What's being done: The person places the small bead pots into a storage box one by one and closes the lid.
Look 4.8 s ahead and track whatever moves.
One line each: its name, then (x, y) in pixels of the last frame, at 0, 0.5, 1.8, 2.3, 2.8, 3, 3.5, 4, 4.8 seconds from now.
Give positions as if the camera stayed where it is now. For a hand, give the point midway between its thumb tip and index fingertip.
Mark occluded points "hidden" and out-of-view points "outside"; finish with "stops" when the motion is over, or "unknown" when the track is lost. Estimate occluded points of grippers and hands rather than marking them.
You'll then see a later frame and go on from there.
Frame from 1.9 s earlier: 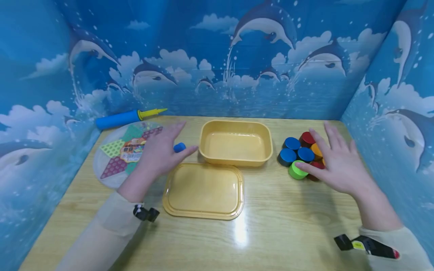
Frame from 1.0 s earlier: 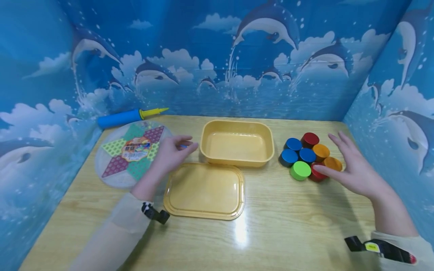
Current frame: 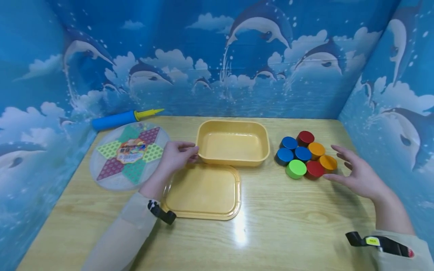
orange bead pot: (328, 163) (328, 163) (328, 150) (312, 141) (290, 137) (280, 137) (258, 139) (242, 136) (220, 137)
right hand: (327, 159) (326, 162) (326, 148) (310, 139) (290, 136) (280, 136) (257, 138) (240, 136) (217, 136)

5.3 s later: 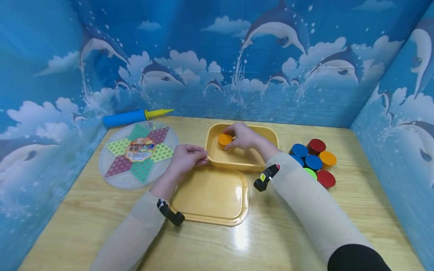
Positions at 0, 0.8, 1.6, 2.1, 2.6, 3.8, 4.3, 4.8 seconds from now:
right hand: (223, 140) (218, 140) (233, 133) (255, 131) (278, 138) (325, 169) (326, 176) (322, 179)

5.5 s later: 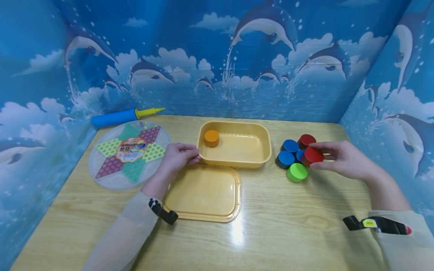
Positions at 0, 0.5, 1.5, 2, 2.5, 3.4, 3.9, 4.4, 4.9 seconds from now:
red bead pot: (312, 157) (285, 144) (250, 133) (235, 136) (230, 139) (226, 139) stops
right hand: (311, 156) (283, 143) (248, 131) (233, 135) (227, 138) (222, 138) (231, 135) (249, 135) (278, 128)

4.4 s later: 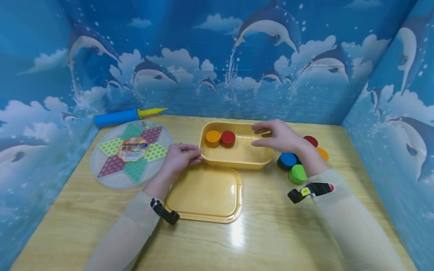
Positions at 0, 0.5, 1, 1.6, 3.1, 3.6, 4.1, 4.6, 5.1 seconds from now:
red bead pot: (311, 142) (311, 142) (311, 142) (309, 143) (291, 131) (271, 130) (254, 134) (246, 138) (243, 139)
right hand: (251, 136) (281, 130) (303, 131) (307, 140) (289, 129) (269, 129) (251, 133) (242, 138) (239, 140)

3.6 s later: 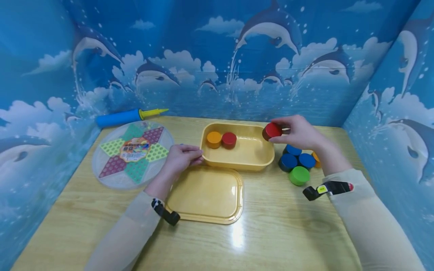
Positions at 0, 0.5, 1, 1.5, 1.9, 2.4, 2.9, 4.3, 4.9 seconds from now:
red bead pot: (272, 132) (255, 136) (247, 139) (244, 140) stops
right hand: (270, 131) (252, 134) (243, 139) (240, 141) (239, 140) (246, 138) (260, 137) (304, 166) (301, 176)

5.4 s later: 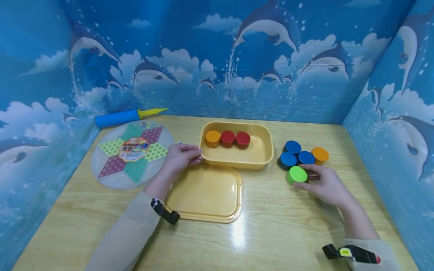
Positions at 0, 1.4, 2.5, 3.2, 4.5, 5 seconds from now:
green bead pot: (296, 175) (274, 144) (259, 139) stops
right hand: (296, 175) (272, 144) (254, 138) (253, 140) (261, 133) (291, 134)

